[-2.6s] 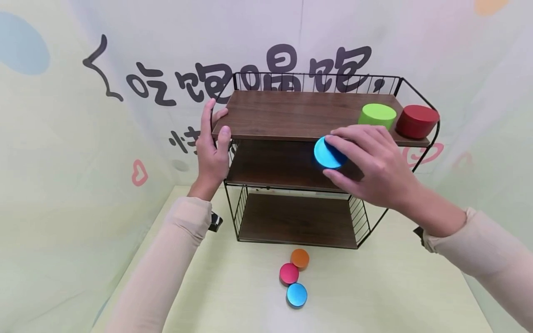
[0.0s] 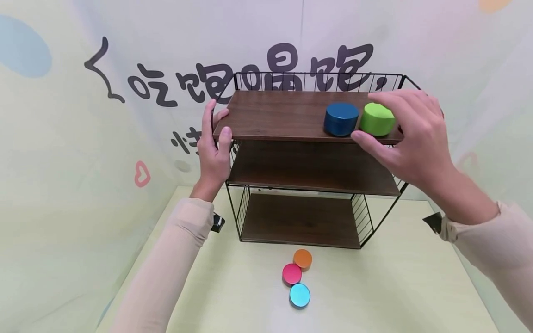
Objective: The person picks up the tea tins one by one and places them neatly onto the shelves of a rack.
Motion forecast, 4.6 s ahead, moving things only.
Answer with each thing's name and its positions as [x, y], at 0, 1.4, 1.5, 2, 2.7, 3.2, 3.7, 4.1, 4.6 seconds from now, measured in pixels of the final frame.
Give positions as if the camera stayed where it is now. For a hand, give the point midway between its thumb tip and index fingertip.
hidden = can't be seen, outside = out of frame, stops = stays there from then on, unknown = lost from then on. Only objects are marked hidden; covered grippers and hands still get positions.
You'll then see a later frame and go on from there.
right hand: [354, 117] [317, 220] [314, 225] [304, 245] [291, 274] [289, 286] [288, 295] stops

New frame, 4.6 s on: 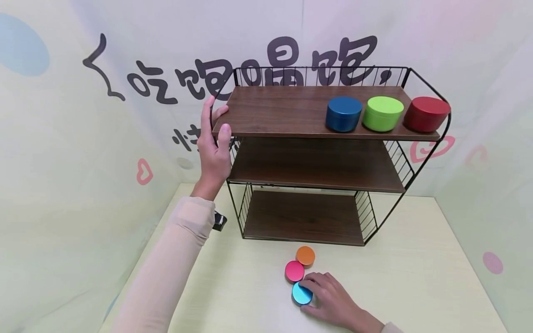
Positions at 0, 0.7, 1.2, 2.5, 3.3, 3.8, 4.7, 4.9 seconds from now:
blue round tea tin: [302, 293] [300, 294] [299, 279] [291, 223] [301, 146] [305, 121] [306, 115] [306, 115]
right hand: [293, 295] [291, 295] [289, 281] [284, 227] [292, 152] [295, 123] [298, 113] [298, 111]

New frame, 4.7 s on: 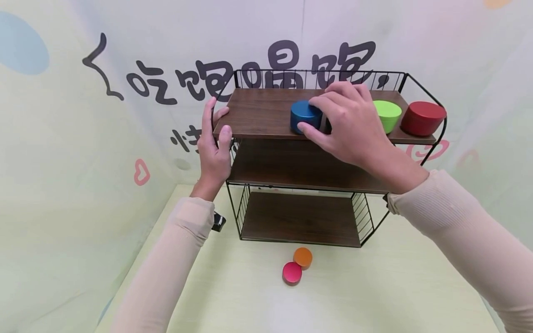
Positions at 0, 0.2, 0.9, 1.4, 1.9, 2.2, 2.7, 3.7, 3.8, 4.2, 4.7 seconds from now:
right hand: [298, 115] [299, 114] [316, 134] [317, 177] [305, 216] [300, 225] [297, 239] [296, 253] [296, 254] [295, 257] [293, 258]

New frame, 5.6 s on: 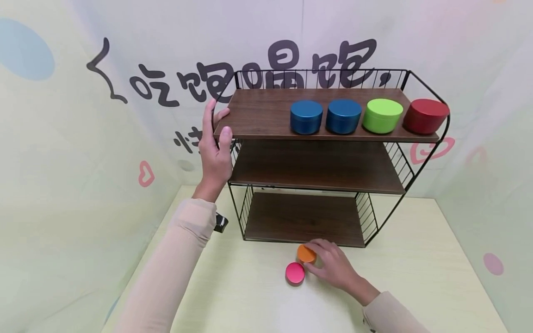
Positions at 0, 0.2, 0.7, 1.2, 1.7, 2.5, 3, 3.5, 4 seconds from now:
orange round tea tin: [306, 254] [305, 252] [292, 242] [283, 226] [277, 211] [268, 155] [268, 125] [266, 115] [269, 115]
right hand: [297, 255] [294, 252] [283, 244] [273, 230] [268, 216] [261, 160] [259, 129] [257, 117] [260, 113]

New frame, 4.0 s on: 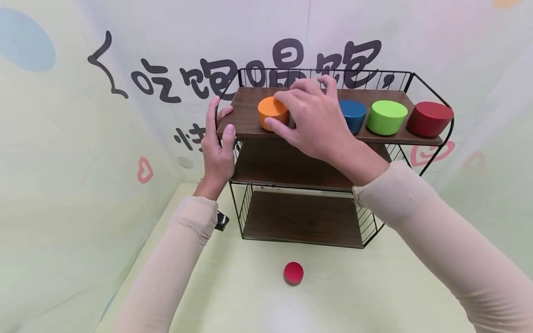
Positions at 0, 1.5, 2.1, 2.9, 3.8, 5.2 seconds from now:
right hand: [264, 111] [291, 144] [295, 187] [283, 237] [281, 270] [281, 272]

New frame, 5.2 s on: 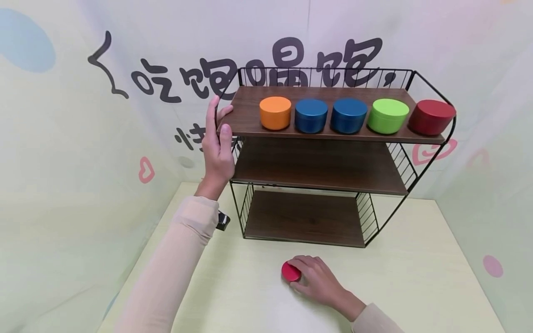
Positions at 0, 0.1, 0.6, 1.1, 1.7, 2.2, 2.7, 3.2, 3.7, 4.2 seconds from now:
pinkish-red round tea tin: [291, 271] [291, 271] [285, 268] [272, 259] [258, 223] [246, 196] [228, 153] [227, 118] [228, 109] [230, 111]
right hand: [282, 272] [281, 272] [276, 270] [265, 261] [254, 228] [245, 200] [228, 157] [226, 123] [226, 111] [226, 111]

